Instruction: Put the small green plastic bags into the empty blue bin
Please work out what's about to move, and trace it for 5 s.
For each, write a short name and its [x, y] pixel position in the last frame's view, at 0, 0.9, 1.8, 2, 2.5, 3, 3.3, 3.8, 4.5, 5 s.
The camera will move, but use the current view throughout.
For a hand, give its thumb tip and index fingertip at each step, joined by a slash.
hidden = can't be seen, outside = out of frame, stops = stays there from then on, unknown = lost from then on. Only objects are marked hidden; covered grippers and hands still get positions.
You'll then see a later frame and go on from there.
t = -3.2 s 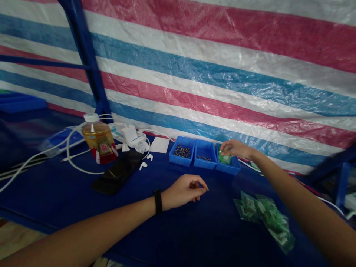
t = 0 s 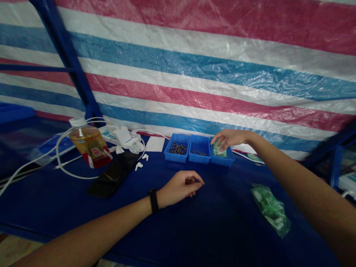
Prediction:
small green plastic bag: [265, 201] hidden [207, 172] [212, 171] [218, 147] [219, 148] [219, 146] [223, 129] [218, 148] [218, 143]
small green plastic bag with white label: [275, 216] hidden [193, 172] [189, 167] [194, 169] [194, 170] [195, 170] [186, 170] [189, 171] [193, 164]
left hand: [204, 185]/[203, 186] [205, 185]/[204, 186] [200, 170]/[196, 171] [195, 165]/[191, 165] [198, 167]/[194, 168] [200, 168]/[195, 169] [200, 170]/[195, 170] [195, 166]/[192, 168] [196, 168]/[193, 170] [200, 175]/[191, 156]

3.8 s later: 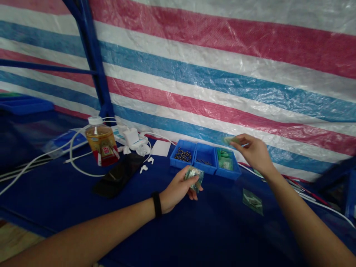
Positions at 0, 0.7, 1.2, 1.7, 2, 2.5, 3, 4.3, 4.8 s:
small green plastic bag: [232, 140] [224, 158] [227, 154] hidden hidden hidden hidden hidden hidden
small green plastic bag with white label: [194, 179] [196, 180] [201, 173] [225, 160] [225, 159] [225, 159] hidden hidden hidden
small flat green plastic bag: [253, 202] [253, 202] [253, 202] [253, 202] [252, 201] [259, 169] [225, 158] stops
left hand: [202, 175]/[198, 177] [203, 178]/[199, 179] [206, 185]/[197, 164] [205, 185]/[204, 173] [205, 185]/[205, 175] [206, 186]/[207, 180] [205, 192]/[208, 195] stops
right hand: [228, 146]/[228, 146] [230, 155]/[224, 152] [204, 169]/[202, 172] [232, 155]/[224, 153] [246, 184]/[244, 178] [253, 163]/[253, 157] [229, 149]/[224, 147] [224, 164]/[220, 162] [223, 164]/[220, 160]

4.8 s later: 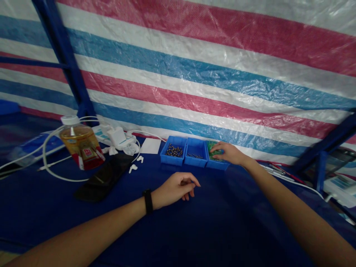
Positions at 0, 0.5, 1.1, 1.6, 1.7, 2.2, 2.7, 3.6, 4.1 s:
blue bin with thin screws: [196, 153] [196, 153] [206, 157] [208, 157] [208, 158] [201, 162] [199, 158] stops
blue bin for green bags: [217, 156] [217, 156] [228, 162] [237, 165] [234, 166] [226, 164] [222, 159] stops
small flat green plastic bag: [214, 151] [214, 151] [223, 159] [228, 159] [227, 161] [222, 160] [220, 156] stops
left hand: [196, 186]/[199, 187] [188, 170]/[193, 162] [194, 171]/[194, 174] [202, 166]/[196, 160] [202, 164]/[197, 158] [195, 174]/[194, 171] [168, 164]/[168, 159] [167, 160]/[165, 159] [166, 160]/[169, 160]
right hand: [213, 156]/[210, 153] [220, 170]/[217, 164] [228, 176]/[225, 174] [237, 173]/[230, 169] [237, 174]/[230, 171] [228, 177]/[221, 174] [221, 177]/[216, 168] [232, 169]/[228, 167] [236, 167]/[232, 165]

